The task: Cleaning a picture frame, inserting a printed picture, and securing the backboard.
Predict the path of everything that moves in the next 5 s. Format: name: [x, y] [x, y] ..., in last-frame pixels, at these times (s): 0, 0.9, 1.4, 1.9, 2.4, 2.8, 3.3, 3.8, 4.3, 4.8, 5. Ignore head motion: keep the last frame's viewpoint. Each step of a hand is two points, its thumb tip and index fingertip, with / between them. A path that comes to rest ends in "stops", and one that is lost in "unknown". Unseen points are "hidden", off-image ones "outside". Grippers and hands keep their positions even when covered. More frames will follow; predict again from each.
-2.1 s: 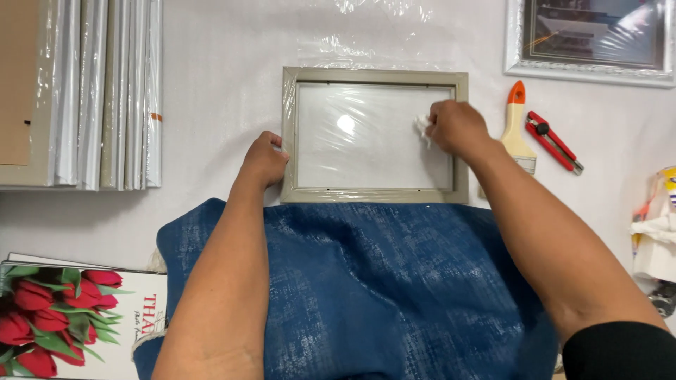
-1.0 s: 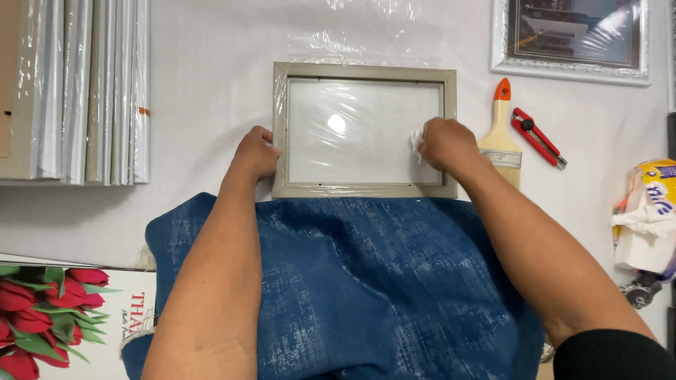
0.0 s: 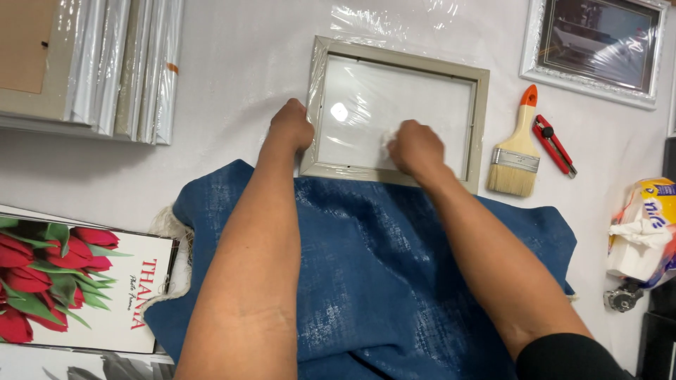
crumpled white tissue: [389, 147] [367, 135] [390, 129] [460, 139] [319, 125] [451, 129] [348, 115] [330, 63] [372, 81] [369, 129] [352, 76]
right hand: [393, 149]/[404, 145] [376, 139]/[382, 148] [397, 132]/[407, 137] [466, 145]/[475, 146] [329, 124]/[335, 119] [455, 132]/[466, 135] [354, 125]/[360, 120] [341, 66]/[340, 61] [380, 88]/[379, 82] [382, 133]/[378, 128] [364, 81]/[361, 76]

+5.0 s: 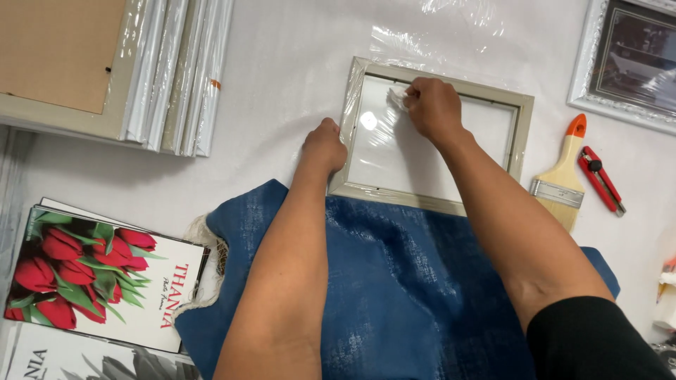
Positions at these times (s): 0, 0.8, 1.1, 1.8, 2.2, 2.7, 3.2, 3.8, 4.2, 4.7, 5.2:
crumpled white tissue: [398, 98] [422, 132] [409, 105] [452, 114] [429, 136] [474, 152] [450, 163] [507, 115] [500, 170] [439, 190] [348, 173]
right hand: [410, 103]/[408, 98] [434, 136]/[432, 131] [419, 110]/[417, 105] [461, 119]/[461, 114] [440, 142]/[438, 136] [484, 158]/[484, 153] [458, 167]/[454, 163] [520, 121]/[516, 120] [511, 177]/[508, 174] [449, 196]/[450, 192] [360, 177]/[357, 170]

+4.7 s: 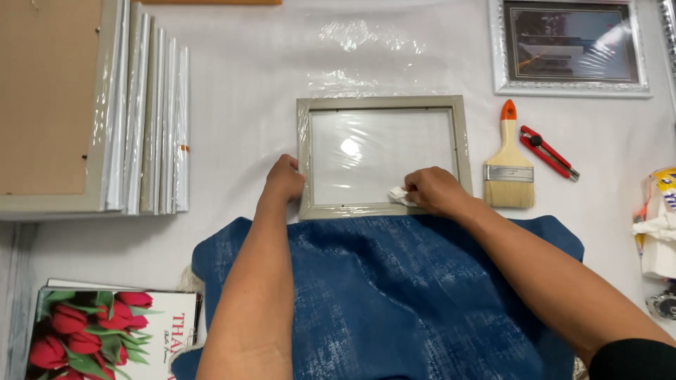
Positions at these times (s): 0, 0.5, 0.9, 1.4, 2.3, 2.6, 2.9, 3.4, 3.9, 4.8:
crumpled white tissue: [400, 195] [315, 201] [428, 189] [440, 147] [345, 120] [305, 119] [325, 129] [448, 127] [340, 131] [370, 129]
right hand: [410, 199]/[411, 195] [326, 201]/[323, 196] [444, 190]/[441, 187] [454, 146]/[452, 147] [357, 124]/[352, 117] [315, 124]/[311, 114] [335, 136]/[334, 129] [451, 137]/[456, 138] [351, 140]/[356, 136] [374, 127]/[379, 135]

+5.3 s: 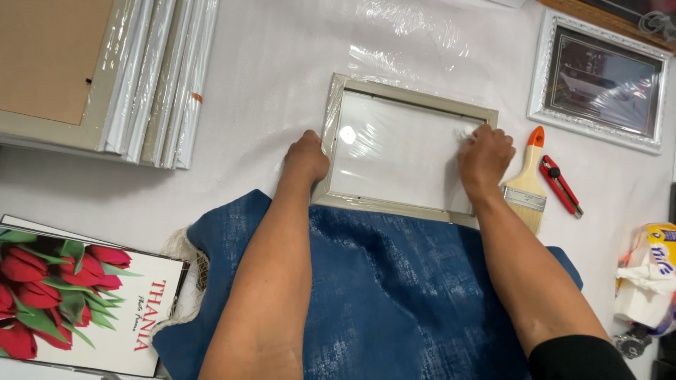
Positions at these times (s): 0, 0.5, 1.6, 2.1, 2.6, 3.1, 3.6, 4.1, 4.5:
crumpled white tissue: [468, 136] [364, 110] [352, 125] [343, 159] [350, 111] [372, 169] [384, 125] [391, 177] [402, 110]
right hand: [472, 142]/[474, 140] [371, 121]/[367, 124] [352, 136]/[353, 123] [345, 165]/[345, 156] [351, 117]/[357, 111] [371, 173]/[377, 169] [384, 128]/[389, 126] [392, 180]/[398, 177] [406, 116]/[412, 114]

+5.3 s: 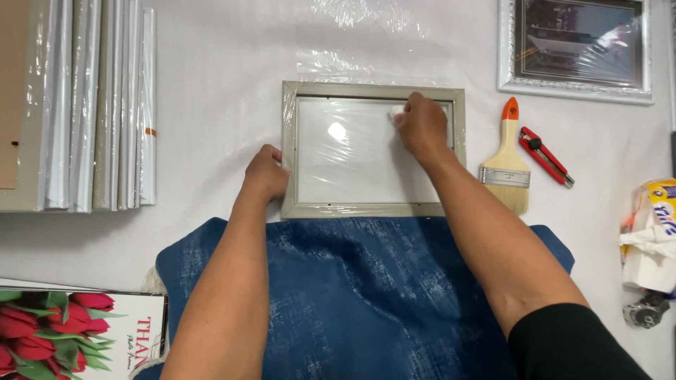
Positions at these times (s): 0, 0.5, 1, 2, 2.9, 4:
crumpled white tissue: [398, 113] [414, 197] [432, 107] [434, 115] [404, 128] [376, 109]
right hand: [399, 119]/[408, 117] [418, 203]/[426, 200] [435, 109]/[440, 106] [439, 120]/[445, 115] [410, 135]/[416, 131] [386, 113]/[391, 109]

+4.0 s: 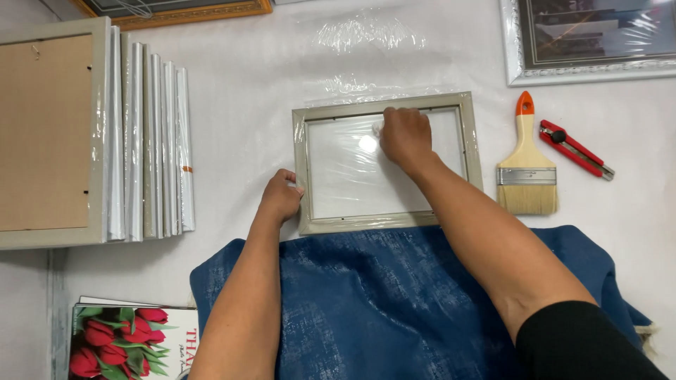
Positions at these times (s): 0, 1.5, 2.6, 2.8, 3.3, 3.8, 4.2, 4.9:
crumpled white tissue: [378, 129] [350, 201] [333, 209] [326, 177] [317, 160] [309, 139] [312, 166] [439, 189]
right hand: [388, 131]/[392, 126] [355, 204]/[360, 194] [340, 213]/[345, 208] [332, 183]/[337, 177] [322, 168]/[327, 161] [317, 147]/[323, 137] [319, 168]/[323, 160] [454, 197]/[457, 188]

